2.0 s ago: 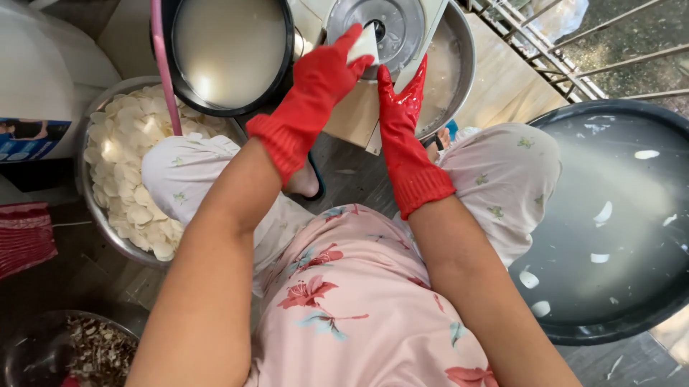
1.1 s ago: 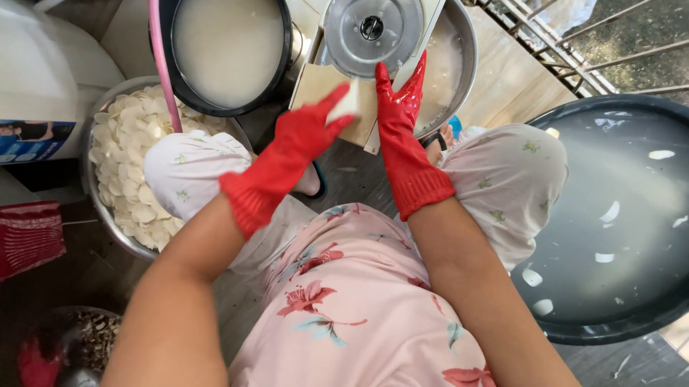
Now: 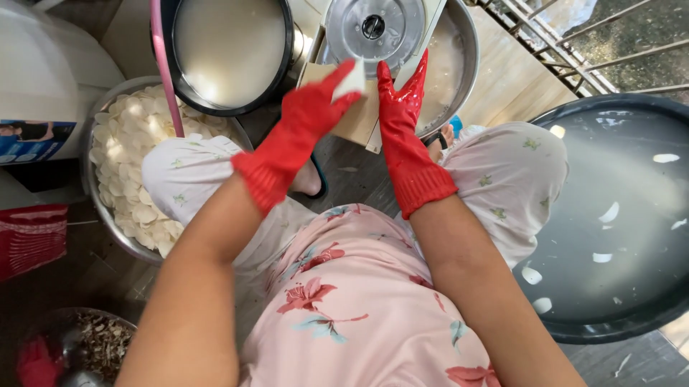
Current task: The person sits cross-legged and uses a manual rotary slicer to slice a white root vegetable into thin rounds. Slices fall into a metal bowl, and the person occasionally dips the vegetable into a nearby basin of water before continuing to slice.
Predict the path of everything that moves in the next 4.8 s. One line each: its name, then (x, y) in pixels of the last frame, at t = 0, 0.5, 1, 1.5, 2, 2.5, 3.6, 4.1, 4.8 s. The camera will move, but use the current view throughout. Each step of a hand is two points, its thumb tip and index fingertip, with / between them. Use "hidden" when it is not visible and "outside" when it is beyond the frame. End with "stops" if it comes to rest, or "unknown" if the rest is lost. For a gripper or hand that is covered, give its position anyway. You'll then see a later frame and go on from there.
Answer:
peeled white root vegetable piece: (351, 82) (348, 94) (343, 104) (345, 107) (345, 110) (346, 104) (349, 51) (344, 88) (362, 62)
left hand: (358, 93)/(350, 58) (357, 106)/(349, 71) (353, 117)/(345, 85) (351, 121)/(344, 90) (348, 122)/(343, 92) (351, 116)/(345, 88) (351, 50)/(342, 31) (355, 97)/(337, 71) (375, 65)/(355, 52)

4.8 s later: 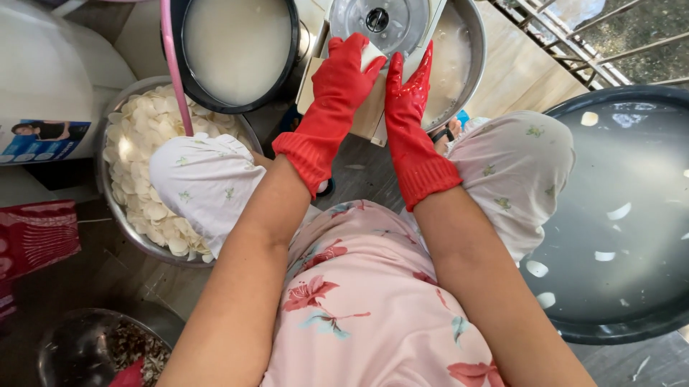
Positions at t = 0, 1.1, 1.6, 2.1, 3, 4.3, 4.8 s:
peeled white root vegetable piece: (370, 56) (360, 86) (356, 82) (363, 78) (377, 43) (358, 83) (358, 84)
left hand: (383, 59)/(363, 46) (370, 93)/(356, 74) (370, 92)/(351, 78) (375, 85)/(355, 76) (390, 44)/(366, 39) (371, 88)/(351, 86) (371, 89)/(352, 86)

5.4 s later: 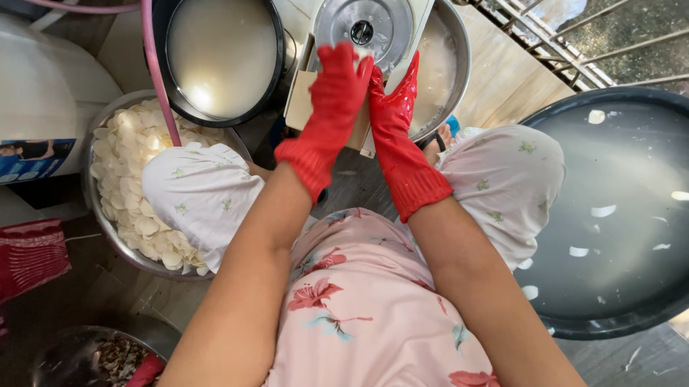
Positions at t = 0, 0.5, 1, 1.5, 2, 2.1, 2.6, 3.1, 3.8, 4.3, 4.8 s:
peeled white root vegetable piece: (361, 57) (357, 64) (353, 71) (356, 42) (360, 37) (360, 36) (368, 45) (347, 77) (354, 57) hidden hidden
left hand: (371, 59)/(352, 57) (367, 70)/(348, 64) (362, 74)/(343, 76) (363, 39)/(359, 30) (366, 35)/(363, 28) (366, 33)/(362, 26) (357, 28)/(351, 18) (342, 83)/(343, 52) (357, 61)/(352, 23) (356, 62)/(356, 27) (358, 62)/(356, 49)

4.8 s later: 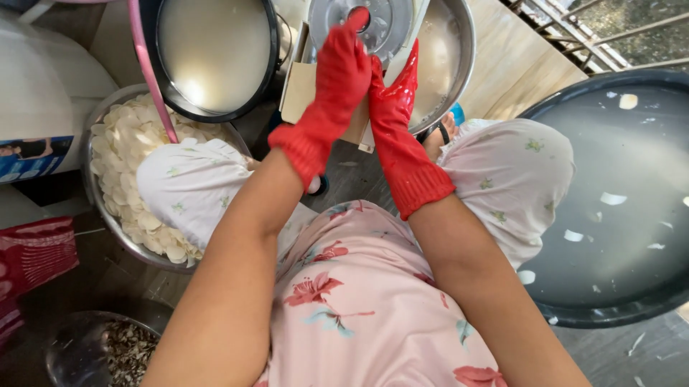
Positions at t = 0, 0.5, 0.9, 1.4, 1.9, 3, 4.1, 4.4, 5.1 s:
peeled white root vegetable piece: hidden hidden hidden hidden hidden hidden outside (363, 72) hidden
left hand: (359, 42)/(356, 27) (353, 49)/(358, 22) (349, 96)/(361, 69) (354, 87)/(371, 67) (359, 92)/(366, 74) (361, 71)/(377, 31) outside (370, 77)/(364, 52) (356, 52)/(365, 9)
right hand: (373, 57)/(417, 39) (374, 60)/(418, 42) (376, 58)/(424, 41) (379, 56)/(424, 36) (379, 55)/(428, 37) (383, 59)/(428, 38) (387, 58)/(433, 40) (387, 51)/(430, 31) (384, 56)/(429, 35)

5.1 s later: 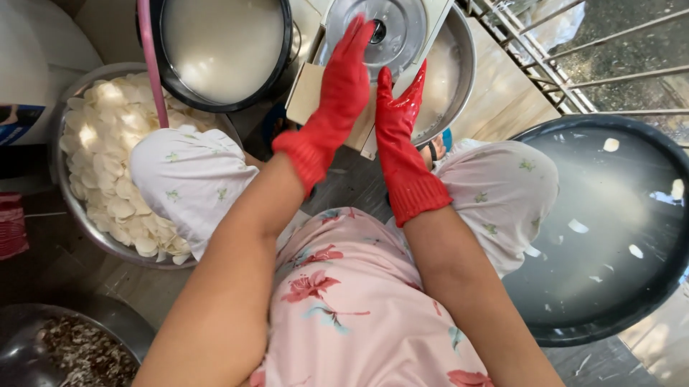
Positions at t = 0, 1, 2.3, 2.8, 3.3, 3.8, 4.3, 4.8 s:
peeled white root vegetable piece: hidden hidden (381, 60) (367, 73) hidden hidden hidden hidden
left hand: (356, 63)/(371, 23) (379, 58)/(388, 33) (386, 15)/(377, 25) (370, 25)/(371, 5) (387, 51)/(378, 22) (391, 52)/(388, 23) (394, 40)/(387, 19) (391, 32)/(382, 3)

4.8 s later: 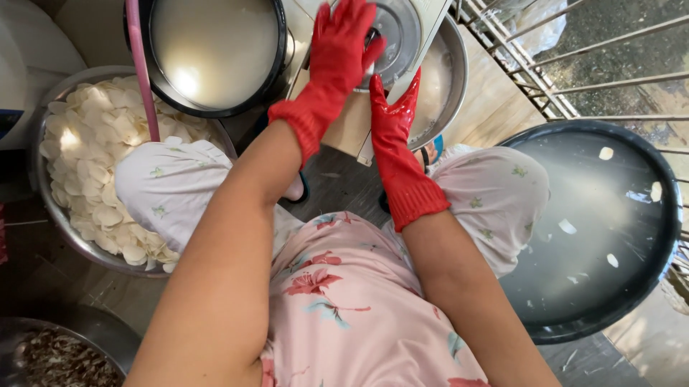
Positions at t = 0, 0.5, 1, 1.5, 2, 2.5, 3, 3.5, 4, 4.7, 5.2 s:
peeled white root vegetable piece: hidden hidden hidden (371, 71) (371, 74) (362, 77) (354, 80) (345, 83) (350, 63) hidden hidden
left hand: (382, 35)/(373, 6) (391, 35)/outside (389, 37)/outside (392, 38)/outside (389, 40)/outside (390, 39)/outside (347, 62)/(332, 32) (347, 57)/(335, 28) (337, 34)/(320, 6) (376, 61)/(384, 46) (395, 78)/(401, 55)
right hand: (374, 77)/(421, 66) (378, 78)/(421, 66) (376, 78)/(421, 67) (377, 78)/(422, 66) (376, 80)/(420, 69) (378, 77)/(423, 67) (376, 75)/(430, 61) (367, 87)/(370, 82) (356, 122)/(378, 74) (369, 103)/(367, 98) (415, 77)/(423, 63)

